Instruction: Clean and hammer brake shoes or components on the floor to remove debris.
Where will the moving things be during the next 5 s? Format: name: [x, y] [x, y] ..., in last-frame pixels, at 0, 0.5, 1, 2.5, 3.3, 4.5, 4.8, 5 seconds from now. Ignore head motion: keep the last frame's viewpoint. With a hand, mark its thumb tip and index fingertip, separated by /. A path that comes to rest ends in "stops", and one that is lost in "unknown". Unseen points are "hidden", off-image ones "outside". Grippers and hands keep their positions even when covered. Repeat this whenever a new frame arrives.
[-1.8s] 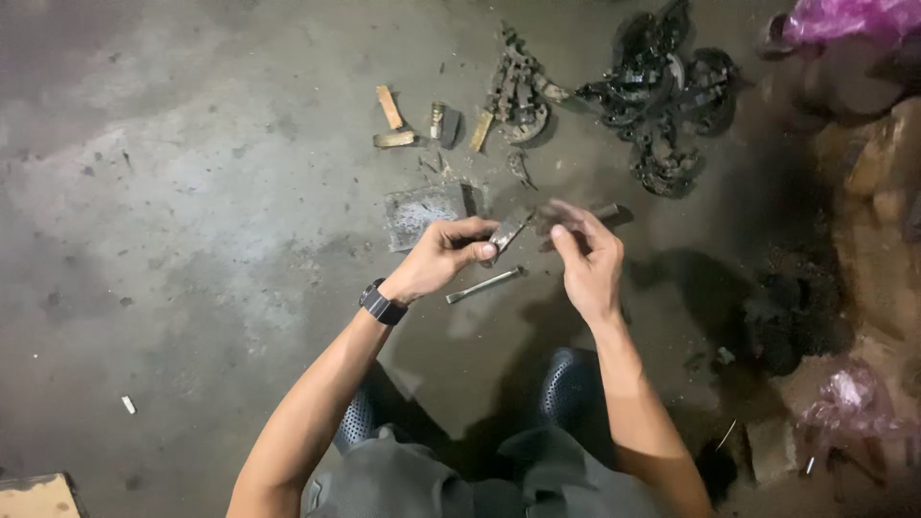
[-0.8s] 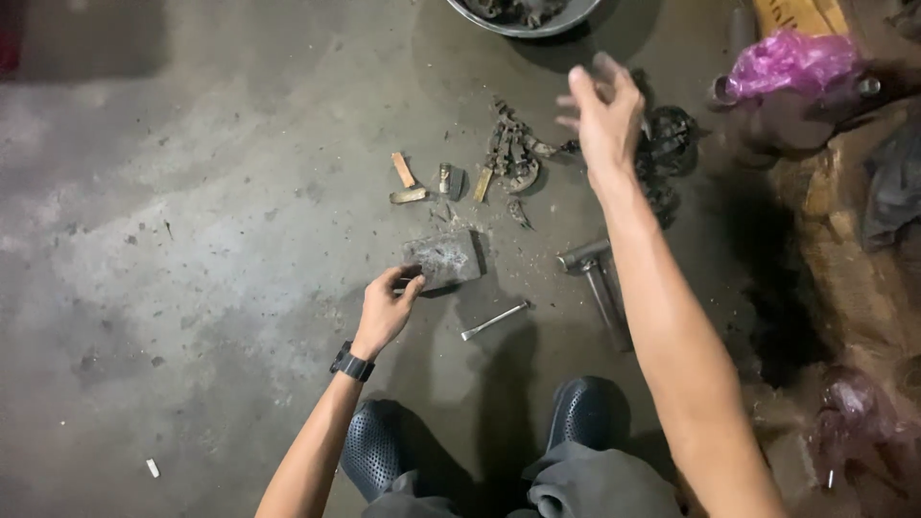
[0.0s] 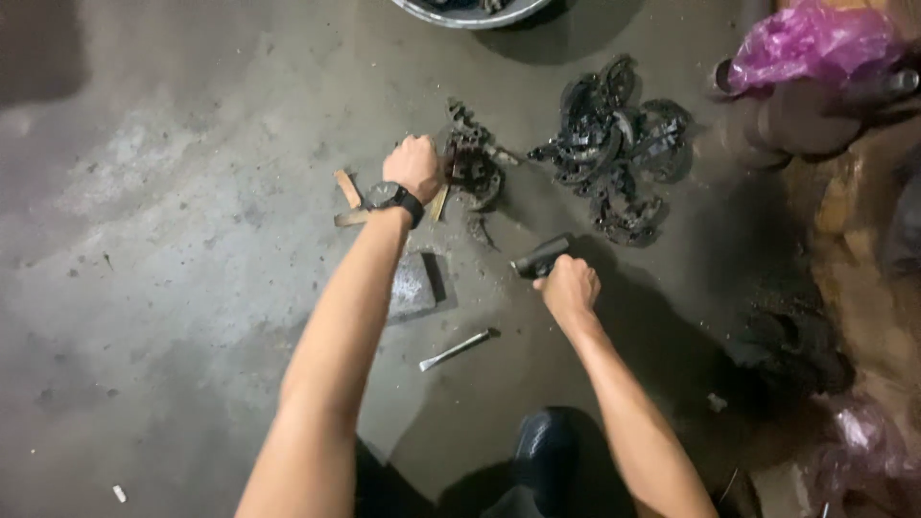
metal hammer: [551, 266] [546, 269] [540, 271] [412, 328] [533, 287] [531, 286] [532, 285] [523, 284]
curved metal brake shoe: [450, 151] [435, 169] [388, 295] [382, 289] [391, 283] hidden hidden hidden
curved metal brake shoe: hidden hidden hidden hidden hidden [459, 169] [410, 208] [387, 283]
left hand: [439, 163]/[428, 157] [431, 143]/[422, 140] [379, 318]/[391, 291] [400, 320]/[392, 299] [402, 308]/[394, 288] [464, 169]/[449, 152] [417, 209]/[410, 213] [383, 279]/[382, 291]
right hand: [539, 279]/[555, 281] [536, 286]/[556, 282] [538, 283]/[562, 272] [437, 331]/[449, 325] [524, 307]/[530, 323] [522, 321]/[530, 328] [521, 315]/[543, 313] [517, 311]/[542, 306]

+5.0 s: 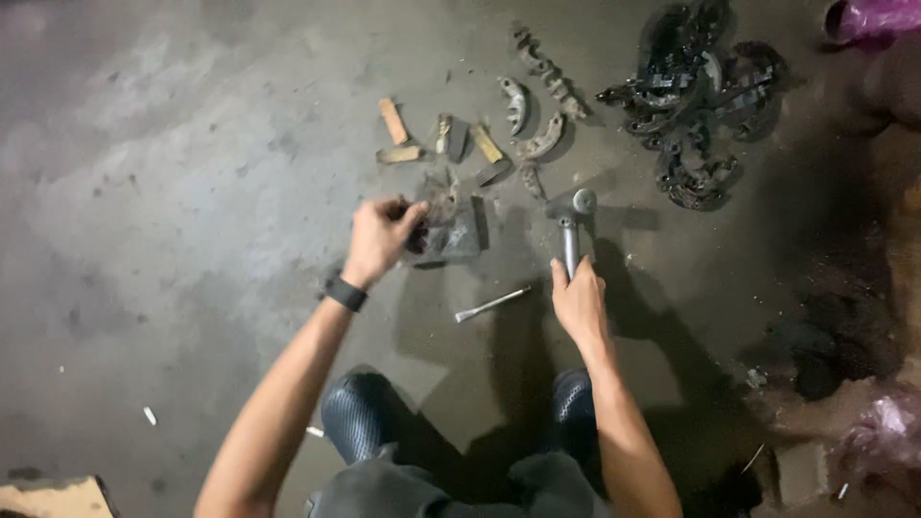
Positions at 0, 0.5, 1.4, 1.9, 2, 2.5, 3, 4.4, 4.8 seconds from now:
metal hammer: [570, 230] [498, 245] [510, 241] [579, 229] [577, 227] [574, 232] [563, 231] [563, 228] [546, 228]
curved metal brake shoe: [429, 216] [430, 216] [427, 217] [430, 218] [436, 221] outside hidden hidden hidden
curved metal brake shoe: [515, 104] [515, 104] [515, 104] [515, 104] [515, 104] [515, 104] [519, 106] [468, 115] [454, 216]
left hand: [426, 211]/[422, 224] [437, 254]/[431, 234] [440, 252]/[434, 232] [439, 247]/[433, 221] [453, 235]/[439, 213] outside [499, 115]/[502, 96] [442, 141]/[443, 123] [439, 236]/[438, 213]
right hand: [557, 260]/[582, 259] [493, 278]/[510, 281] [491, 271]/[505, 262] [561, 253]/[559, 269] [557, 257]/[558, 268] [557, 253]/[566, 261] [549, 263]/[564, 274] [549, 257]/[577, 253] [537, 263]/[549, 273]

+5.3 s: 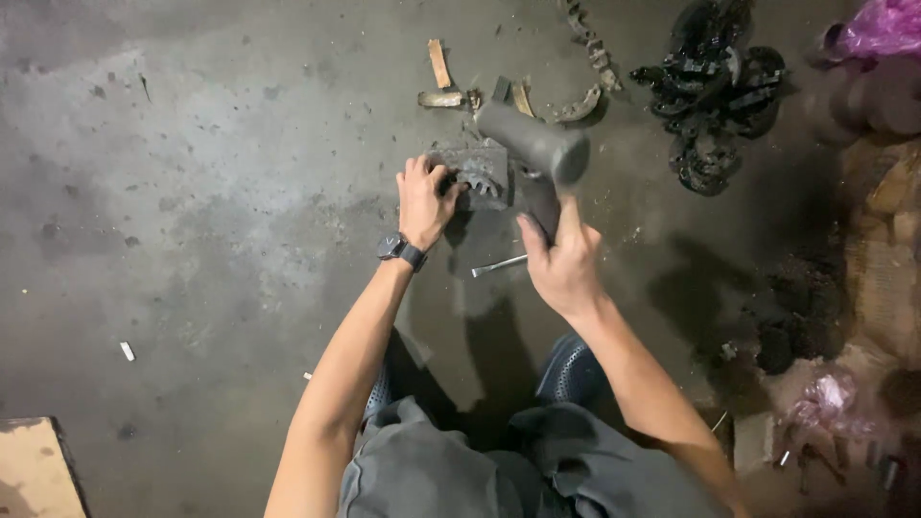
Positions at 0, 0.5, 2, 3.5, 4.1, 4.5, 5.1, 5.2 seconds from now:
metal hammer: [535, 165] [551, 154] [613, 210] [604, 203] [582, 180] [549, 175] [604, 167] [629, 191]
curved metal brake shoe: [479, 176] [484, 180] [467, 194] hidden hidden hidden hidden hidden
curved metal brake shoe: [581, 108] [581, 108] [581, 108] [543, 87] [479, 160] [480, 165] [484, 169] [487, 170]
left hand: [460, 189]/[452, 176] [466, 194]/[453, 178] [462, 191]/[452, 187] [534, 103]/[523, 88] [459, 196]/[477, 177] [488, 202]/[475, 186] [488, 209]/[484, 189] [490, 208]/[485, 184]
right hand: [517, 216]/[540, 214] [529, 204]/[548, 199] [594, 219]/[583, 235] [581, 225]/[576, 240] [560, 217]/[566, 232] [541, 224]/[555, 232] [567, 216]/[579, 213] [580, 214]/[607, 200]

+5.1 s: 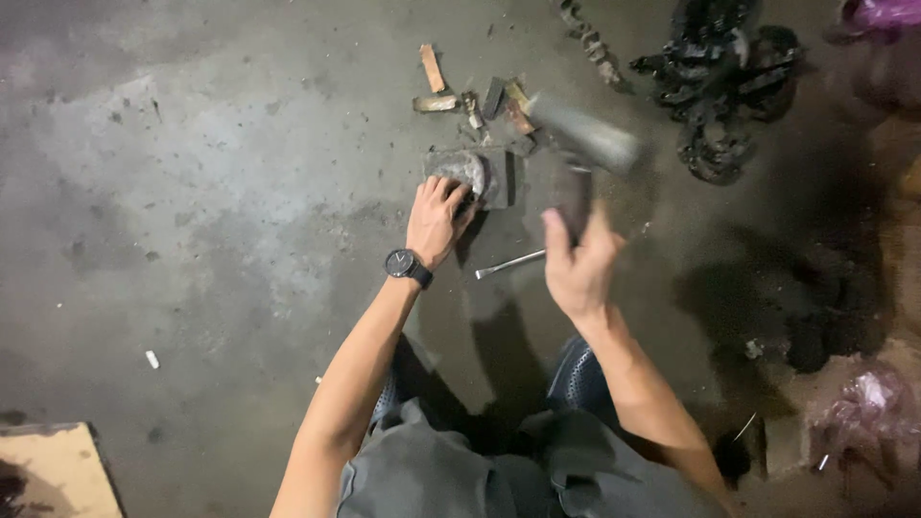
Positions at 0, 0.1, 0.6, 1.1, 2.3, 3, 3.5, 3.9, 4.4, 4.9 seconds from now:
metal hammer: [578, 161] [604, 186] [594, 175] [587, 165] [571, 202] [530, 185] [530, 145] [518, 164] [532, 142] [576, 121]
curved metal brake shoe: [465, 168] [468, 169] [470, 169] [472, 177] [459, 180] [474, 185] [478, 186] [481, 182] [481, 178] [473, 185]
left hand: [473, 208]/[468, 188] [475, 207]/[468, 183] [474, 208]/[469, 190] [472, 213]/[467, 192] [464, 218]/[456, 199] [452, 200]/[454, 177] [460, 195]/[450, 181] [461, 195]/[450, 179] [463, 195]/[447, 183] [461, 198]/[444, 190]
right hand: [544, 213]/[556, 209] [556, 211]/[583, 195] [544, 207]/[550, 204] [546, 202]/[556, 187] [559, 232]/[566, 249] [527, 236]/[542, 241] [524, 215]/[539, 218] [519, 231]/[531, 238] [522, 215]/[540, 217] [550, 197]/[565, 201]

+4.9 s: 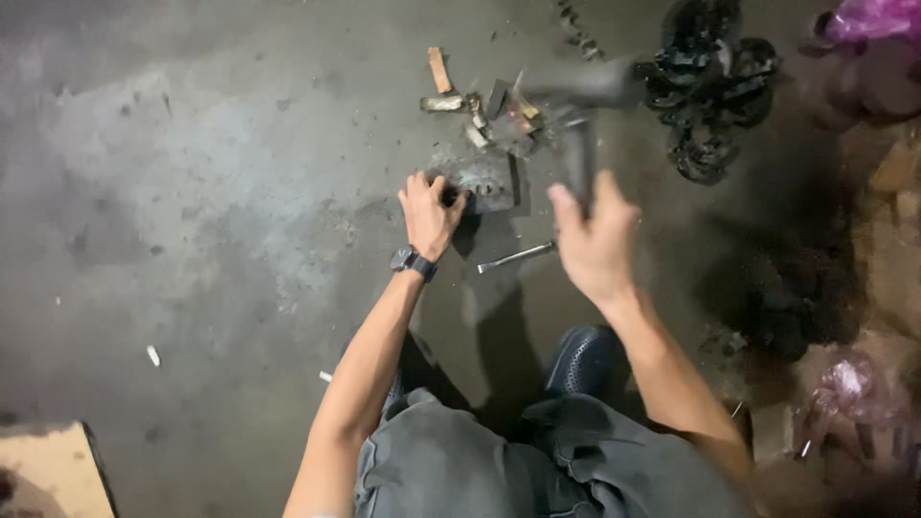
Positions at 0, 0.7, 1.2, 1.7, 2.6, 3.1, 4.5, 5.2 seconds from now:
metal hammer: [578, 118] [595, 198] [595, 203] [582, 197] [586, 188] [543, 161] [536, 146] [720, 230]
curved metal brake shoe: [475, 184] [474, 177] outside hidden hidden hidden hidden hidden
curved metal brake shoe: [570, 19] [570, 19] [570, 19] [580, 38] [493, 175] [483, 184] stops
left hand: [462, 197]/[445, 190] [466, 182]/[454, 185] outside [537, 65]/[557, 38] [463, 178]/[486, 147] [468, 193]/[456, 181] [464, 201]/[447, 189] [463, 199]/[447, 192]
right hand: [555, 189]/[568, 193] [576, 221]/[571, 237] [579, 228]/[576, 245] [575, 226]/[586, 232] [572, 221]/[580, 235] [540, 217]/[553, 218] [528, 213]/[539, 221] [606, 211]/[601, 207]

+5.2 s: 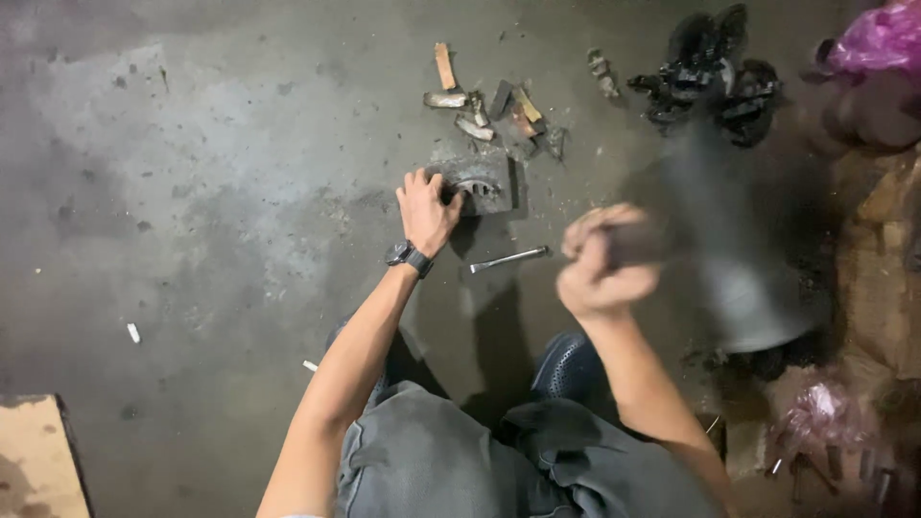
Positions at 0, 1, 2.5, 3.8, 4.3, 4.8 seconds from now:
metal hammer: [705, 242] [594, 216] [578, 217] [569, 221] [582, 211] [517, 212]
curved metal brake shoe: [478, 186] [451, 194] outside hidden hidden hidden
curved metal brake shoe: [603, 75] [603, 75] [603, 75] [586, 93] [481, 156] [464, 191]
left hand: [459, 197]/[442, 188] [457, 203]/[439, 206] outside [590, 126]/[589, 113] [482, 170]/[481, 155] [465, 223]/[460, 204]
right hand: [595, 216]/[591, 211] [573, 237]/[567, 251] [559, 245]/[555, 257] [554, 248]/[570, 252] [567, 234]/[591, 235] [513, 250]/[527, 251]

